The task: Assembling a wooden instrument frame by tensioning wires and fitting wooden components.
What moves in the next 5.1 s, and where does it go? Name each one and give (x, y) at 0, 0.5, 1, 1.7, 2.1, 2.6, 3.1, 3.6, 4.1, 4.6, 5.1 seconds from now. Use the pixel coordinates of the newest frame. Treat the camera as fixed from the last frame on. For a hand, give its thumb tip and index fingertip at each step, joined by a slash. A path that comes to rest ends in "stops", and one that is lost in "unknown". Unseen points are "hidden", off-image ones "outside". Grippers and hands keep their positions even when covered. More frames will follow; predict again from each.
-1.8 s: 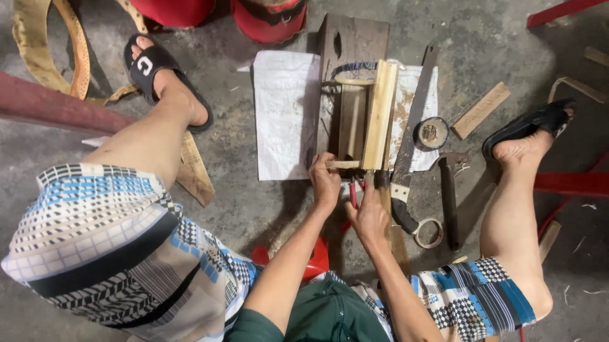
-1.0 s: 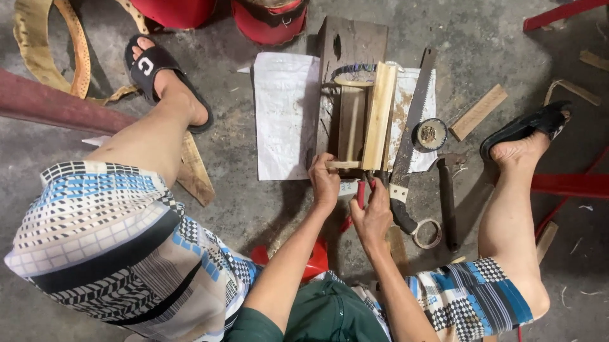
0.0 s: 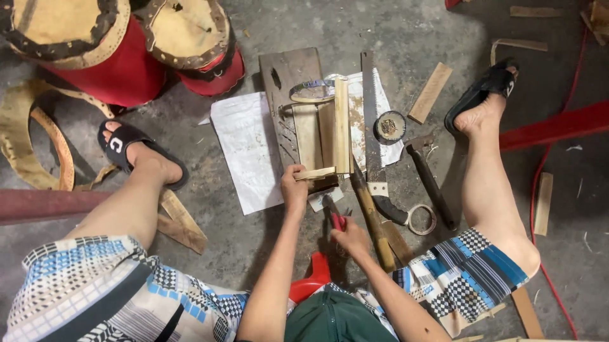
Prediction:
wooden slat frame with bamboo hoops: (326, 128) (315, 117) (321, 124) (298, 117) (300, 118) (304, 127) (279, 116) (294, 96) (308, 90) (318, 86) (331, 82)
red-handled pliers: (336, 215) (329, 217) (333, 228) (333, 228) (333, 228) (325, 223) (333, 216) (361, 212) (372, 174) (366, 170) (369, 175)
left hand: (305, 172)/(305, 169) (315, 158)/(315, 157) (324, 150)/(332, 150) (297, 137)/(305, 143) (303, 139)/(310, 145) (322, 155)/(318, 151) (298, 170)/(298, 166) (317, 174)/(316, 173) (329, 174)/(329, 172) (334, 174)/(335, 175) (327, 173)/(332, 180)
right hand: (330, 232)/(339, 223) (333, 236)/(342, 219) (352, 159)/(348, 155) (323, 144)/(322, 148) (325, 145)/(323, 150) (321, 222)/(334, 209) (333, 227)/(322, 219) (364, 235)/(344, 207) (386, 188)/(374, 159) (390, 191)/(372, 149) (391, 182)/(375, 153)

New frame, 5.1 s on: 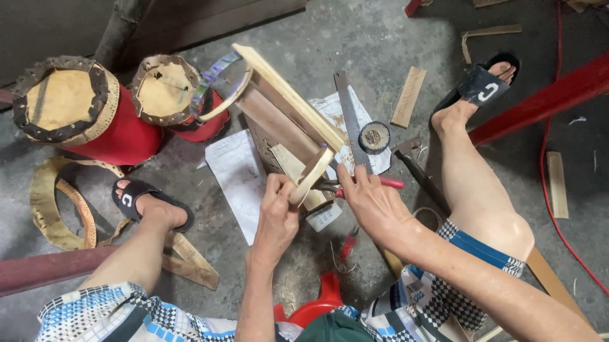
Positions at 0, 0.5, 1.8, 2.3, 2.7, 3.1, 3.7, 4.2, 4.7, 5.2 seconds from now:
wooden slat frame with bamboo hoops: (278, 116) (278, 107) (296, 151) (295, 140) (277, 149) (297, 158) (298, 152) (304, 154) (305, 165) (299, 166)
red-handled pliers: (344, 187) (337, 189) (340, 151) (347, 155) (329, 194) (296, 213) (292, 213) (297, 212) (309, 217) (314, 226)
left hand: (295, 195)/(295, 201) (299, 182)/(295, 186) (281, 127)/(286, 126) (291, 153)/(291, 133) (262, 171)/(256, 138) (253, 181)/(268, 150) (262, 178)/(276, 145) (271, 178)/(284, 143) (277, 159)/(294, 149) (294, 152)/(294, 171)
right hand: (366, 191)/(345, 166) (349, 200)/(351, 191) (318, 175)/(328, 158) (334, 158)/(332, 153) (318, 202)/(308, 206) (304, 242)/(280, 223) (302, 237)/(279, 219) (302, 236)/(292, 235) (315, 236)/(302, 235) (319, 243)/(308, 241)

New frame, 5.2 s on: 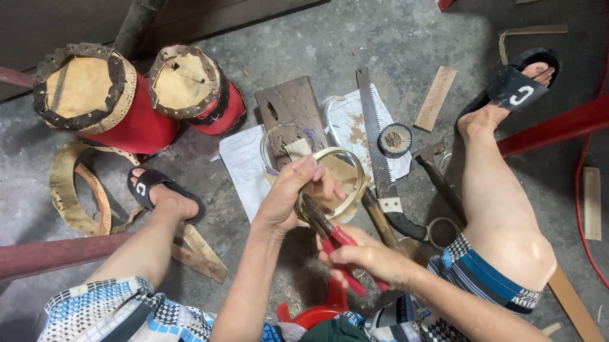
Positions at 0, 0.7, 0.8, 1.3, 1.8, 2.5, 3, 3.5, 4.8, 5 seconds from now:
wooden slat frame with bamboo hoops: (319, 176) (311, 171) (314, 169) (317, 140) (308, 157) (339, 103) (294, 82) (281, 85) (285, 95) (284, 96)
red-handled pliers: (331, 236) (333, 229) (336, 232) (340, 210) (336, 213) (352, 192) (344, 178) (327, 177) stops
left hand: (315, 160)/(313, 180) (309, 154)/(320, 168) (311, 159)/(318, 170) (319, 154)/(313, 163) (294, 123)/(305, 150) (325, 156)/(295, 165) (292, 154)/(305, 177) (275, 159)/(290, 170) (281, 162)/(291, 175) (281, 163)/(290, 176)
right hand: (335, 256)/(324, 251) (336, 252)/(329, 245) (338, 254)/(329, 247) (347, 233)/(335, 213) (339, 238)/(335, 226) (368, 204)/(366, 183) (350, 182)/(359, 168) (333, 182)/(335, 163) (342, 193)/(340, 162) (345, 191)/(342, 162)

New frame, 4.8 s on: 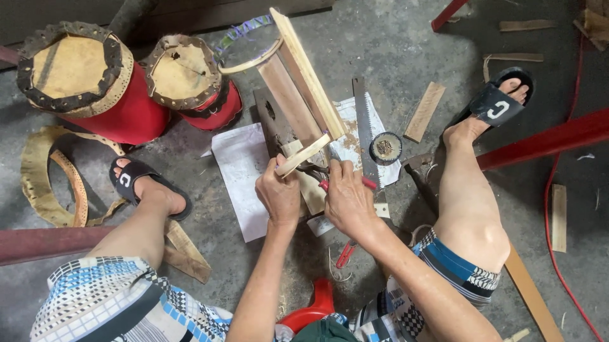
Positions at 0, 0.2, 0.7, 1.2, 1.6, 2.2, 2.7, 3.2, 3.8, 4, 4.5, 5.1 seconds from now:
wooden slat frame with bamboo hoops: (290, 93) (290, 93) (290, 91) (290, 95) (310, 110) (306, 99) (332, 101) (289, 130) (314, 138) (314, 139) (330, 142) (334, 141)
red-handled pliers: (325, 178) (324, 179) (319, 183) (322, 186) (324, 192) (331, 181) (336, 181) (324, 190) (324, 202) (328, 203) (356, 202) (362, 201)
left hand: (281, 158)/(289, 172) (281, 159)/(288, 173) (280, 157)/(288, 172) (283, 156)/(295, 172) (294, 159)/(299, 175) (306, 157)/(310, 163) (306, 150)/(315, 164) (298, 171)/(298, 182) (301, 184)/(302, 182) (308, 187)/(298, 183) (339, 159)/(335, 162) (340, 147)/(342, 156)
right hand: (335, 194)/(335, 163) (338, 192)/(336, 163) (328, 194)/(333, 183) (329, 198)/(335, 189) (322, 204)/(327, 197) (337, 187)/(347, 180) (332, 197)/(338, 187) (330, 199)/(337, 191) (323, 220)/(328, 214) (334, 220)/(336, 214) (366, 224)/(365, 218) (370, 215)/(373, 211)

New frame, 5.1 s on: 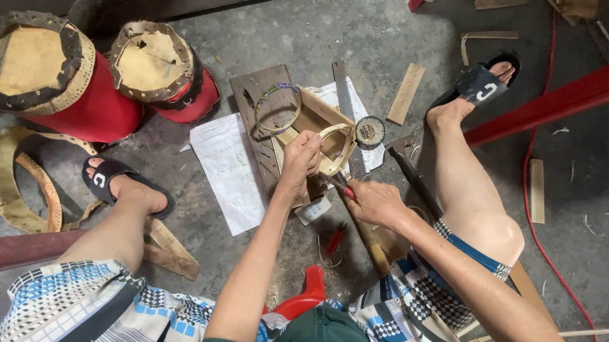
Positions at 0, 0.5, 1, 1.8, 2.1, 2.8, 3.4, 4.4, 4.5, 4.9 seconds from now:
red-handled pliers: (344, 188) (340, 189) (341, 190) (332, 199) (334, 197) (326, 208) (327, 205) (358, 205) (349, 215) (339, 225)
left hand: (318, 135)/(321, 143) (318, 137)/(322, 145) (315, 136)/(320, 145) (318, 134)/(322, 139) (323, 132)/(325, 139) (320, 143)/(329, 142) (319, 143)/(327, 137) (282, 164)/(285, 179) (278, 164)/(284, 178) (295, 185)/(294, 175)
right hand: (353, 202)/(355, 198) (349, 203)/(353, 199) (344, 210)/(346, 202) (330, 220)/(334, 210) (334, 221)/(339, 210) (323, 225)/(321, 215) (319, 221)/(322, 216) (356, 219)/(360, 215) (348, 225)/(355, 220) (338, 234)/(350, 225)

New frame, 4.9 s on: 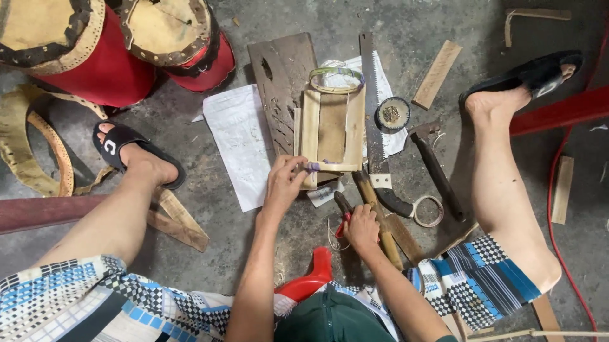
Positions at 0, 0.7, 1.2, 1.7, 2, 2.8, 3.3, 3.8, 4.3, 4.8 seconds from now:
wooden slat frame with bamboo hoops: (338, 123) (323, 125) (334, 135) (326, 131) (323, 132) (320, 130) stops
left hand: (307, 173)/(306, 161) (298, 175)/(298, 164) (309, 184)/(294, 160) (310, 186)/(294, 157) (317, 189)/(293, 155) (309, 184)/(303, 168) (311, 184)/(303, 168) (309, 185)/(305, 170) (309, 184)/(305, 169) (310, 180)/(306, 170)
right hand: (345, 222)/(358, 215) (323, 164)/(331, 163) (356, 160)/(363, 149) (340, 162)/(355, 141) (339, 167)/(353, 137) (332, 167)/(341, 138) stops

